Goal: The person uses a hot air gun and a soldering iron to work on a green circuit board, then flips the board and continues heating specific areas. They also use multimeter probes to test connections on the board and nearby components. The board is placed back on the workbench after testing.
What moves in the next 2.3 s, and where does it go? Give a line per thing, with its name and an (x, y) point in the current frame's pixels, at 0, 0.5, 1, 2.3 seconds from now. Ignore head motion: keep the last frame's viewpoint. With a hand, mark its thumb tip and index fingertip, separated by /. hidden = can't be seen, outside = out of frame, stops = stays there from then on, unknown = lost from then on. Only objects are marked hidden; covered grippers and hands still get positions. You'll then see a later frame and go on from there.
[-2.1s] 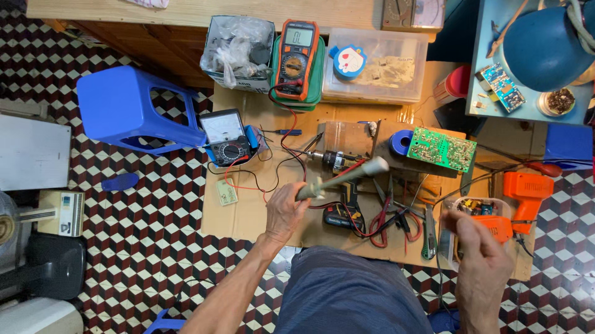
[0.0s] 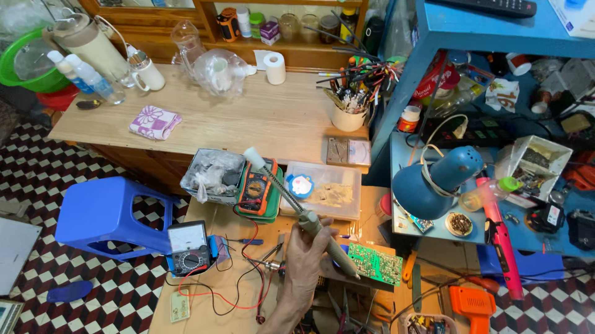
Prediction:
grey desoldering pump: (305, 217) (277, 223) (262, 233) (276, 264)
orange soldering gun: outside outside outside (496, 291)
left hand: (325, 231)/(321, 220) (310, 241)/(294, 215) (267, 239)/(277, 239) (295, 258)/(297, 261)

